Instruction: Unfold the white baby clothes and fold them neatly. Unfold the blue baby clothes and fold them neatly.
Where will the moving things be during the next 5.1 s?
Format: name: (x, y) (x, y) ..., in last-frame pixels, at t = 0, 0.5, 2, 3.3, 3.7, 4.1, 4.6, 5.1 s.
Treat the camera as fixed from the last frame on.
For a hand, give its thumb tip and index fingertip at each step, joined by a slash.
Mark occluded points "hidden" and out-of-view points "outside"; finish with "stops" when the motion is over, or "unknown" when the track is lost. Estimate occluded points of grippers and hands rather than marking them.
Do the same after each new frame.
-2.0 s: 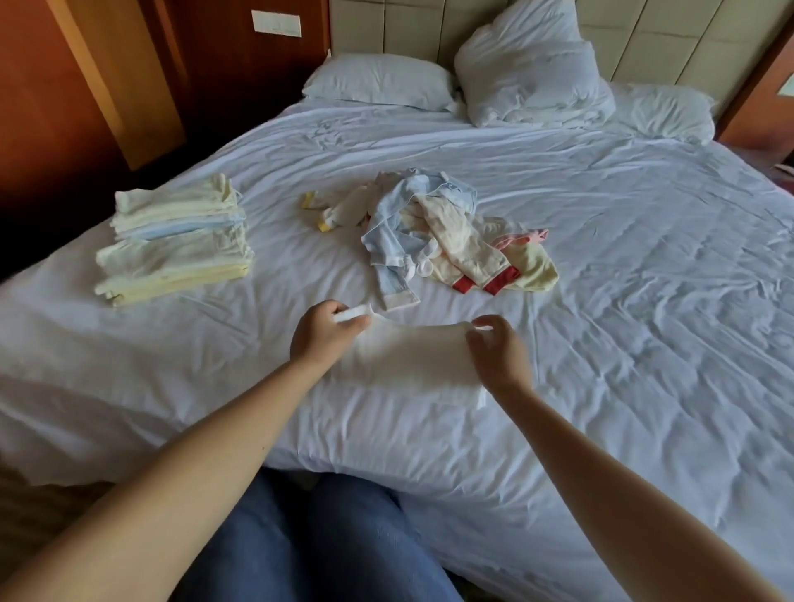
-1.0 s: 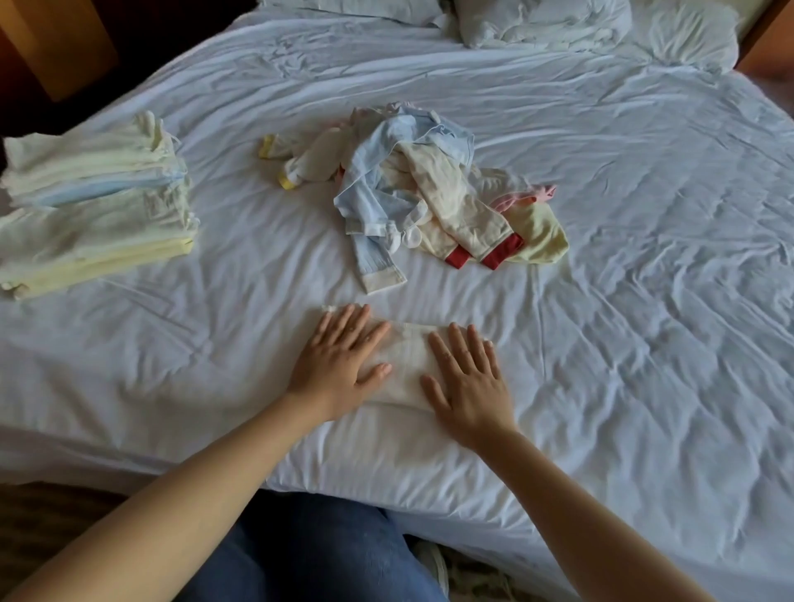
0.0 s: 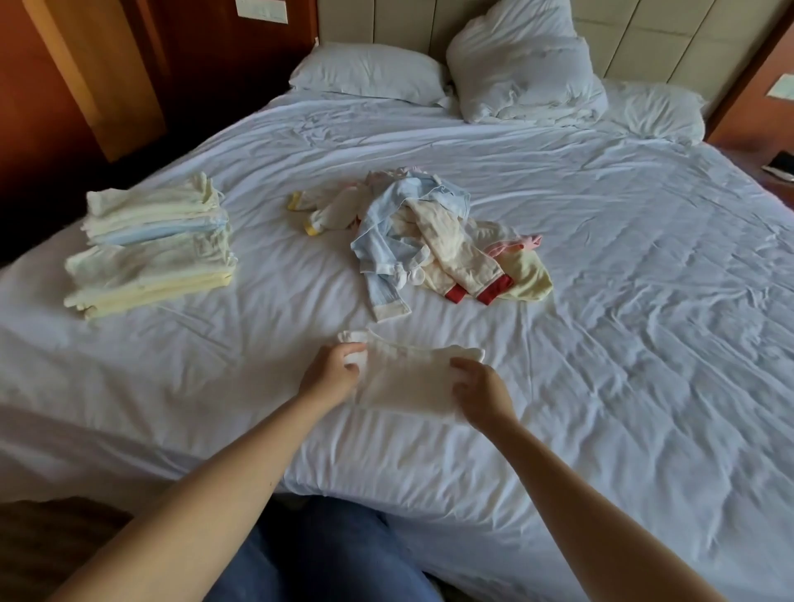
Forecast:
white baby garment: (408, 377) (294, 315) (154, 264) (146, 259) stops
light blue baby shirt: (387, 227) (387, 227) (387, 227) (392, 219) (398, 204) (416, 213) (404, 250) (382, 422)
left hand: (348, 367)/(365, 346) (222, 315)/(233, 284) (144, 263)/(140, 248) (363, 275)/(368, 241) (385, 233)/(385, 235) (414, 95)/(415, 102) (362, 13)/(363, 43) (357, 392)/(359, 355)
right hand: (461, 387)/(448, 362) (356, 313)/(344, 288) (165, 262)/(173, 243) (384, 267)/(383, 273) (401, 253)/(399, 244) (437, 188)/(446, 184) (504, 84)/(501, 106) (373, 403)/(383, 372)

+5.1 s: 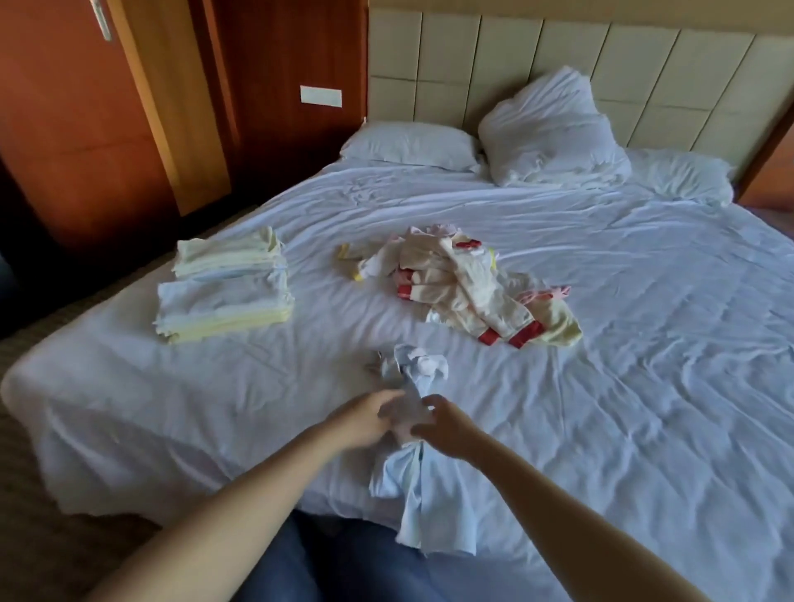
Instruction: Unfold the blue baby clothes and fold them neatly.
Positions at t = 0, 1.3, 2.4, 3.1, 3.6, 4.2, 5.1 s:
light blue baby shirt: (419, 453) (490, 384) (454, 385) (466, 376) (515, 379) (502, 374) (492, 390)
left hand: (399, 420)/(400, 388) (460, 312)/(466, 331) (472, 304)/(466, 318) (465, 330)/(451, 337) (499, 318)/(505, 312) (483, 306)/(471, 324) (436, 332)/(414, 334)
right hand: (413, 432)/(422, 405) (484, 290)/(491, 278) (484, 326)/(487, 310) (507, 290)/(500, 295) (537, 285)/(529, 292) (554, 294)/(546, 303) (549, 323)/(557, 332)

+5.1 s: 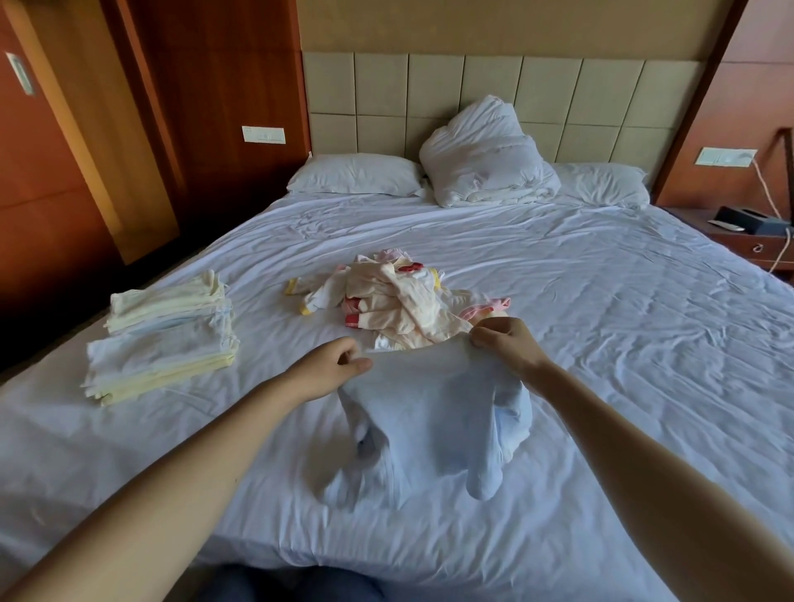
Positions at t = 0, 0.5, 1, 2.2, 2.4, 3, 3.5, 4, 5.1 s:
light blue baby shirt: (428, 410) (430, 410) (423, 407) (397, 289) (386, 340) (383, 434) (387, 426) (384, 415) (410, 432)
left hand: (372, 359)/(348, 364) (369, 360)/(344, 369) (355, 356)/(339, 366) (318, 257)/(318, 251) (316, 356)/(320, 352) (297, 486)/(291, 494) (444, 509)/(446, 473) (426, 430)/(424, 436) (419, 440)/(403, 427)
right hand: (472, 338)/(480, 346) (481, 339)/(481, 352) (475, 347)/(475, 352) (465, 271)/(459, 264) (452, 357)/(443, 354) (441, 509)/(430, 504) (494, 474)/(466, 449) (478, 435)/(471, 429) (471, 421)/(459, 418)

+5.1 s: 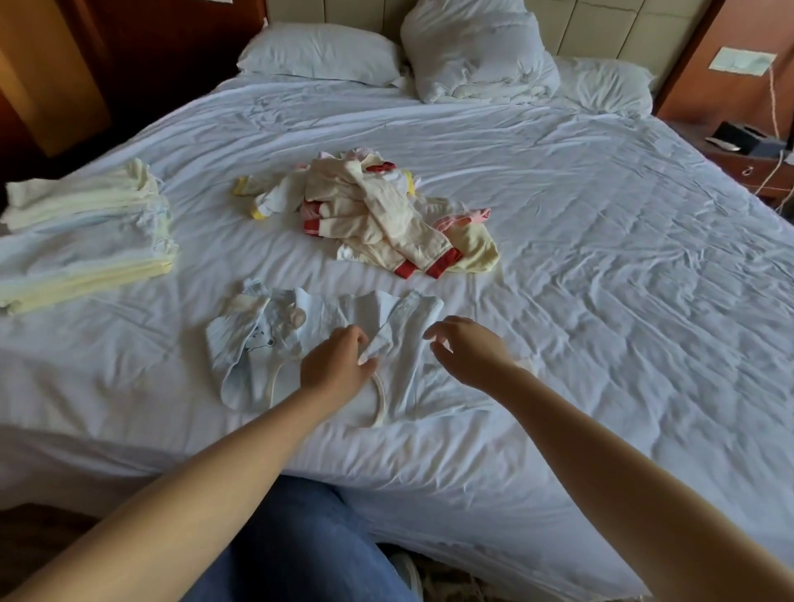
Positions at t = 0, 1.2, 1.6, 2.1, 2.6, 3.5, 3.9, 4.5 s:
light blue baby shirt: (370, 348) (335, 337) (337, 350) (329, 341) (336, 344) (344, 355) stops
left hand: (379, 355)/(362, 343) (341, 349)/(323, 368) (334, 364)/(314, 370) (375, 354)/(363, 329) (384, 371)/(368, 323) (405, 410)/(397, 414) (399, 406)/(406, 374) (351, 390)/(354, 368)
right hand: (435, 337)/(423, 334) (359, 290)/(357, 288) (374, 305)/(357, 295) (398, 288)/(397, 274) (410, 314)/(417, 289) (443, 374)/(449, 346) (464, 363)/(466, 346) (409, 370)/(396, 363)

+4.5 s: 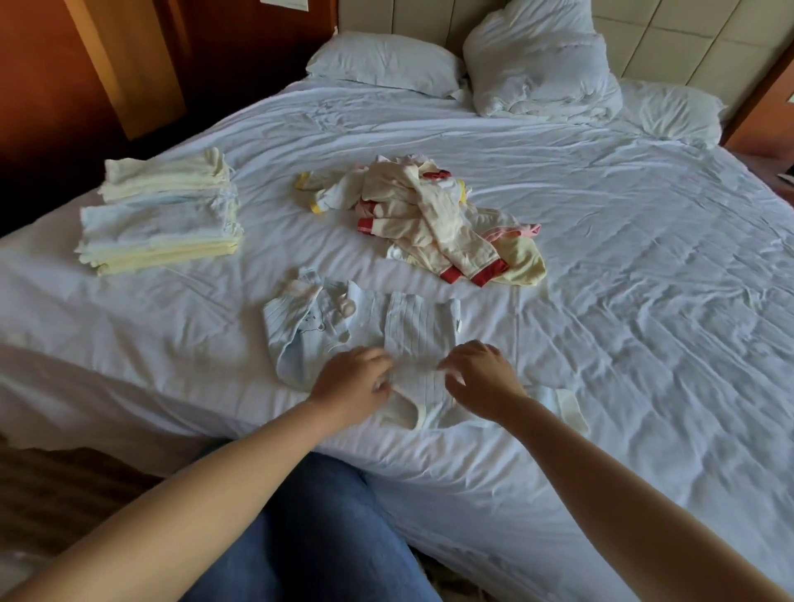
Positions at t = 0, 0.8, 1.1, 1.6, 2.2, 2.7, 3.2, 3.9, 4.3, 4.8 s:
light blue baby shirt: (387, 348) (364, 348) (361, 349) (362, 340) (385, 352) (381, 352) (386, 347) (383, 348) (390, 352) (378, 344)
left hand: (391, 382)/(395, 362) (318, 339)/(308, 345) (313, 337)/(305, 345) (316, 325)/(309, 329) (377, 372)/(369, 374) (381, 375)/(364, 384) (386, 369)/(387, 338) (480, 436)/(480, 386) (494, 421)/(493, 397) (415, 349)/(410, 339)
right hand: (447, 371)/(434, 363) (327, 278)/(315, 282) (326, 283)/(306, 284) (346, 259)/(334, 262) (401, 308)/(395, 291) (389, 331)/(400, 295) (412, 360)/(405, 330) (517, 392)/(539, 403) (521, 375)/(539, 383) (454, 335)/(440, 339)

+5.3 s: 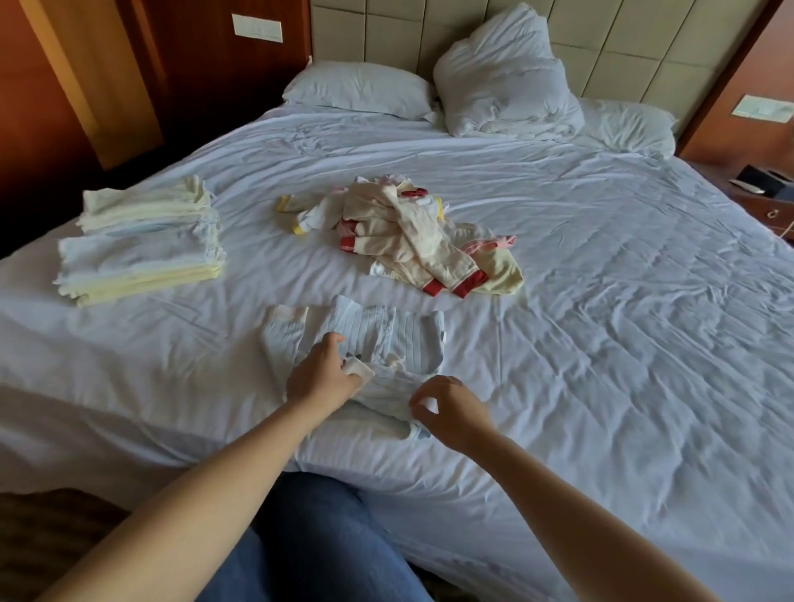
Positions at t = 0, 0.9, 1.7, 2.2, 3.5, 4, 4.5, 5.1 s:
light blue baby shirt: (368, 362) (366, 361) (344, 370) (346, 375) (375, 366) (375, 369) (374, 358) (382, 351)
left hand: (357, 374)/(341, 337) (356, 385)/(358, 357) (286, 379)/(291, 360) (286, 385)/(285, 363) (308, 386)/(343, 349) (326, 434)/(349, 376) (305, 390)/(320, 380) (337, 325)/(322, 343)
right hand: (415, 405)/(409, 405) (397, 378)/(383, 372) (336, 357)/(324, 334) (304, 329)/(283, 325) (411, 371)/(401, 370) (407, 445)/(397, 407) (423, 406)/(415, 394) (445, 325)/(443, 331)

